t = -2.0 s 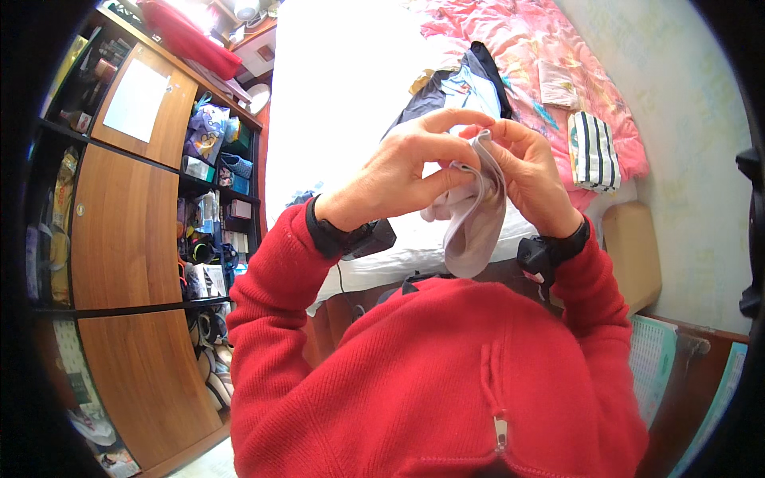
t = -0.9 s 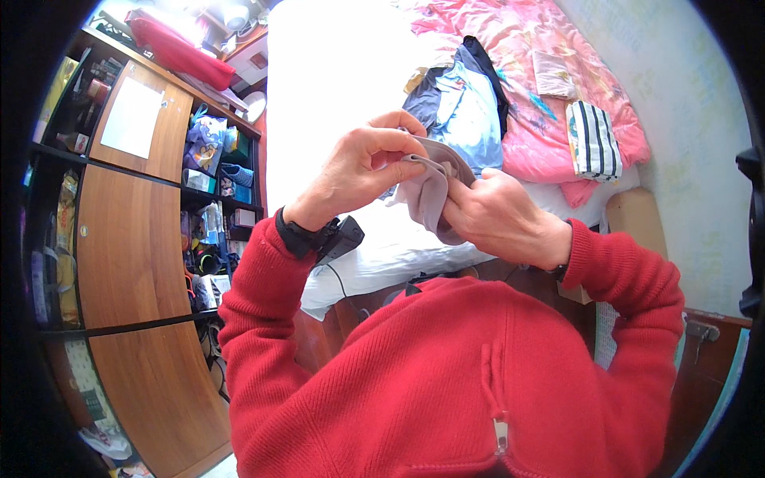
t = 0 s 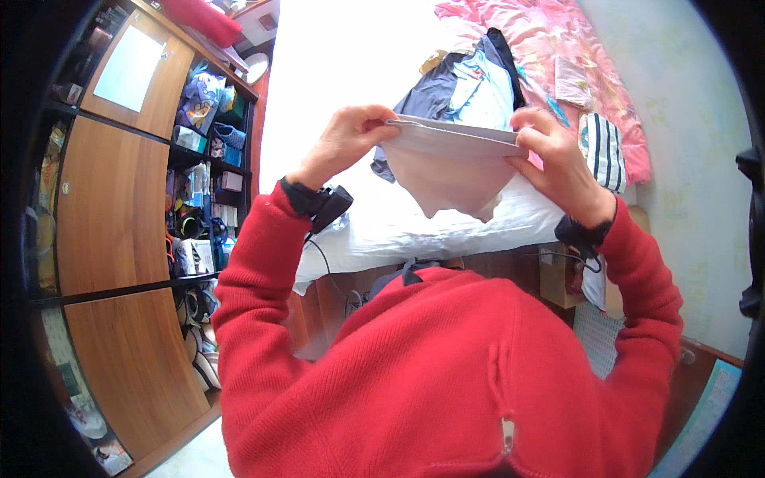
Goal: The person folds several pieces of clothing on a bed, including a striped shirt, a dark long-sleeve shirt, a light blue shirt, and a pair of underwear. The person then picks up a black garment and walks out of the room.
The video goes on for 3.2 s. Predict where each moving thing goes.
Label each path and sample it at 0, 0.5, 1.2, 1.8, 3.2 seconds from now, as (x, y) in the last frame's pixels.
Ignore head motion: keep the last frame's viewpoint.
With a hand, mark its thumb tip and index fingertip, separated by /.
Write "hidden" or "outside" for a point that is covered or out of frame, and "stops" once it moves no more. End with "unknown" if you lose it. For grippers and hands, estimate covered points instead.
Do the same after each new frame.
light beige underwear: (452, 167) (423, 142) (413, 139) (430, 223) (428, 208)
left hand: (391, 127)/(394, 122) (383, 125)/(384, 121) (383, 186)/(385, 178) (409, 273)/(415, 264) (413, 231)/(410, 227)
right hand: (517, 156)/(525, 146) (473, 130)/(479, 123) (472, 180)/(461, 169) (472, 258)/(464, 251) (464, 210)/(468, 206)

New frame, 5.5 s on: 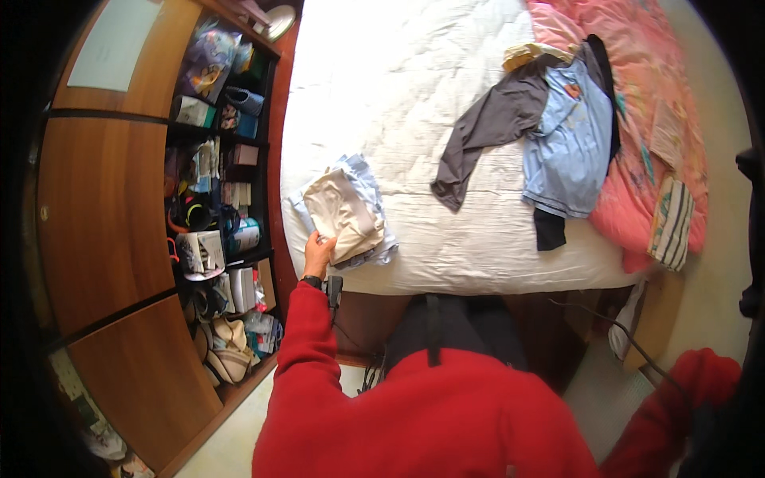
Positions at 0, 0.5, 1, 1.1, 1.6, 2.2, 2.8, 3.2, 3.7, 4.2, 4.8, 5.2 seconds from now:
light blue shirt with grey sleeves: (564, 137) (564, 137) (564, 137) (564, 137) (560, 135) (552, 189) (535, 203) (531, 203) (562, 215) (626, 260) (528, 190) (517, 193)
left hand: (333, 239)/(328, 231) (317, 238)/(295, 228) (371, 219)/(359, 205) (403, 227)/(394, 213) (446, 268)/(445, 262) (542, 155)/(542, 127) (527, 164)/(527, 150) (506, 172)/(504, 167) (522, 177)/(526, 172) (664, 172)/(651, 147) (483, 119)/(478, 109) (420, 269)/(414, 244)

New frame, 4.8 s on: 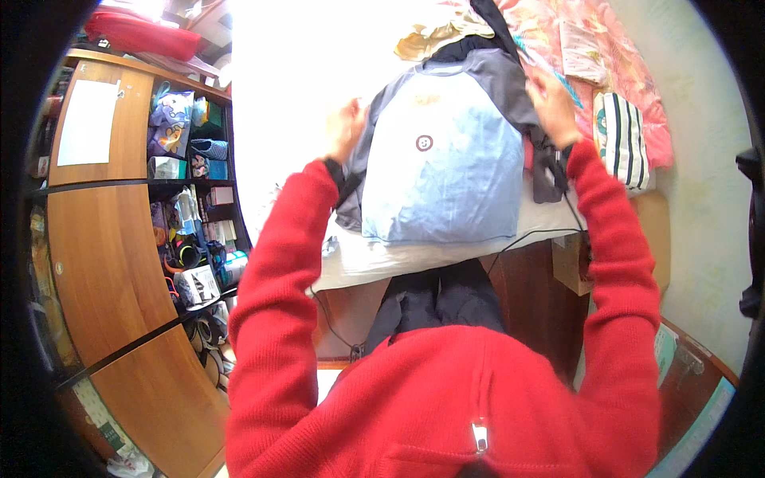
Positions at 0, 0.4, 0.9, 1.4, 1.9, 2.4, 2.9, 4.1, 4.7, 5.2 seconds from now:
light blue shirt with grey sleeves: (442, 155) (441, 162) (439, 164) (438, 164) (434, 164) (444, 145) (446, 66) (459, 72) (451, 87) (405, 78)
left hand: (363, 106)/(360, 100) (372, 255)/(361, 234) (368, 243)/(357, 226) (370, 242)/(358, 229) (348, 234)/(346, 223) (327, 203)/(324, 192) (162, 80)/(181, 66) outside outside unknown
right hand: (531, 86)/(530, 75) (511, 252)/(517, 231) (511, 241)/(509, 227) (514, 235)/(509, 226) (541, 224)/(536, 216) (574, 187)/(569, 188) (674, 61)/(659, 55) unknown

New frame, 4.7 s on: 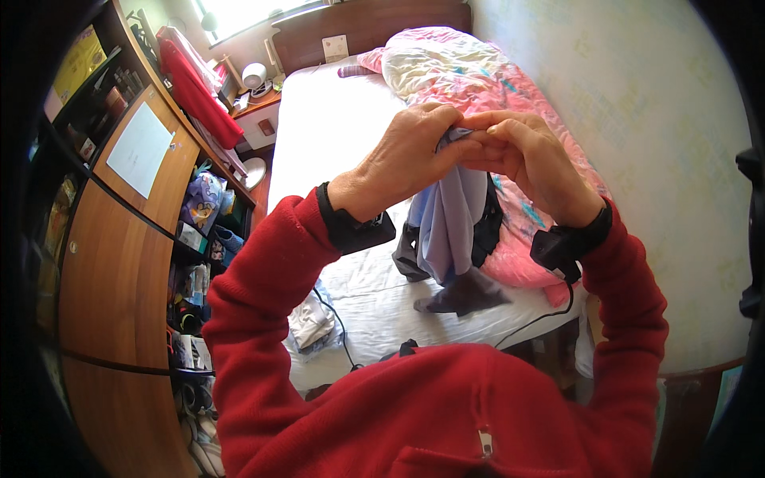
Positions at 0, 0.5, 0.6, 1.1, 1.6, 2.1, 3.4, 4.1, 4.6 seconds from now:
light blue shirt with grey sleeves: (452, 215) (428, 210) (421, 208) (406, 178) (330, 156) (424, 299) (411, 292) (423, 301) (428, 307)
left hand: (473, 145)/(463, 124) (404, 120)/(408, 120) (381, 121)/(386, 117) (307, 112)/(318, 108) (230, 64)/(242, 71) (439, 363)/(438, 364) (330, 296)/(329, 292) (377, 307)/(378, 311) (392, 257)/(401, 256)
right hand: (497, 124)/(460, 124) (484, 212)/(485, 213) (490, 206)/(490, 209) (492, 92)/(483, 99) (427, 19)/(422, 26) (502, 320)/(499, 318) (420, 355)/(423, 352) (409, 372)/(406, 371) (484, 371)/(473, 369)

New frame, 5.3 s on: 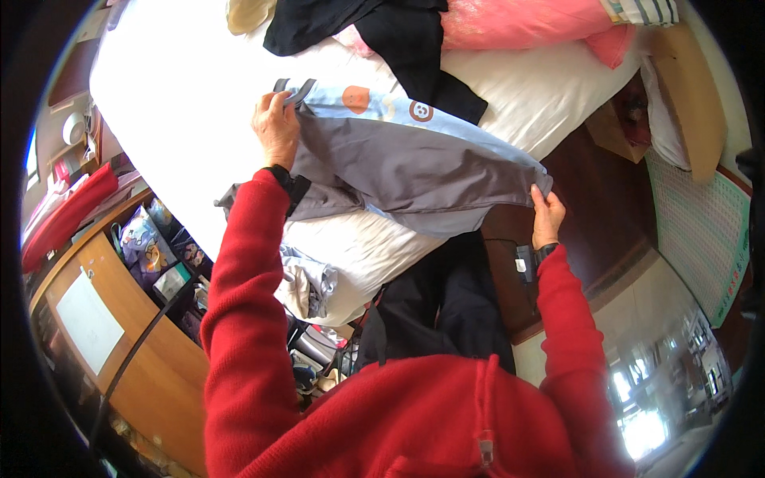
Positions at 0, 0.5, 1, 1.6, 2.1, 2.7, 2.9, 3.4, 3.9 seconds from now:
light blue shirt with grey sleeves: (404, 158) (405, 156) (400, 150) (356, 178) (375, 173) (391, 178) (397, 176) (418, 163) (426, 166)
left hand: (290, 103)/(290, 96) (349, 147)/(326, 110) (261, 201)/(254, 178) (323, 327)/(315, 325) (352, 315)/(352, 319) (299, 154)/(300, 159) (297, 131)/(299, 146) (356, 144)/(344, 129) (363, 153)/(335, 123)
right hand: (534, 186)/(530, 192) (550, 194)/(542, 189) (547, 214)/(543, 214) (378, 300)/(374, 297) (399, 341)/(386, 331) (467, 350)/(451, 332) (516, 303)/(500, 303) (546, 211)/(539, 211) (541, 199)/(534, 205)

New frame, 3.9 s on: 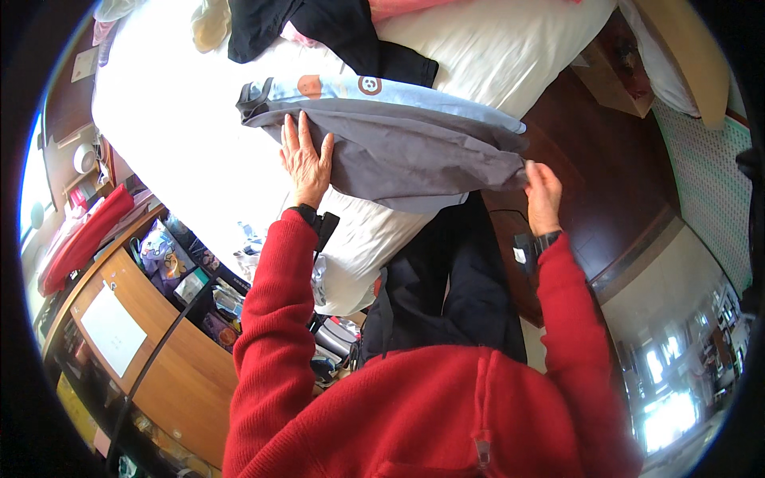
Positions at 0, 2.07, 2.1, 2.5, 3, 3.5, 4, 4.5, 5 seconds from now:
light blue shirt with grey sleeves: (394, 141) (327, 143) (328, 145) (299, 147) (315, 148) (328, 156) (339, 155) (348, 148) (390, 150)
left hand: (332, 138)/(302, 114) (200, 172)/(219, 157) (198, 173)/(218, 157) (219, 184)/(226, 163) (337, 192)/(320, 155) (281, 182)/(263, 171) (293, 167)/(287, 163) (309, 197)/(304, 161) (407, 202)/(403, 178)
right hand: (530, 161)/(523, 169) (283, 190)/(277, 166) (269, 193)/(265, 168) (267, 133)/(269, 125) (316, 107)/(304, 125) (344, 157)/(342, 137) (375, 141)/(380, 120) (324, 146)/(328, 138) (431, 149)/(437, 134)

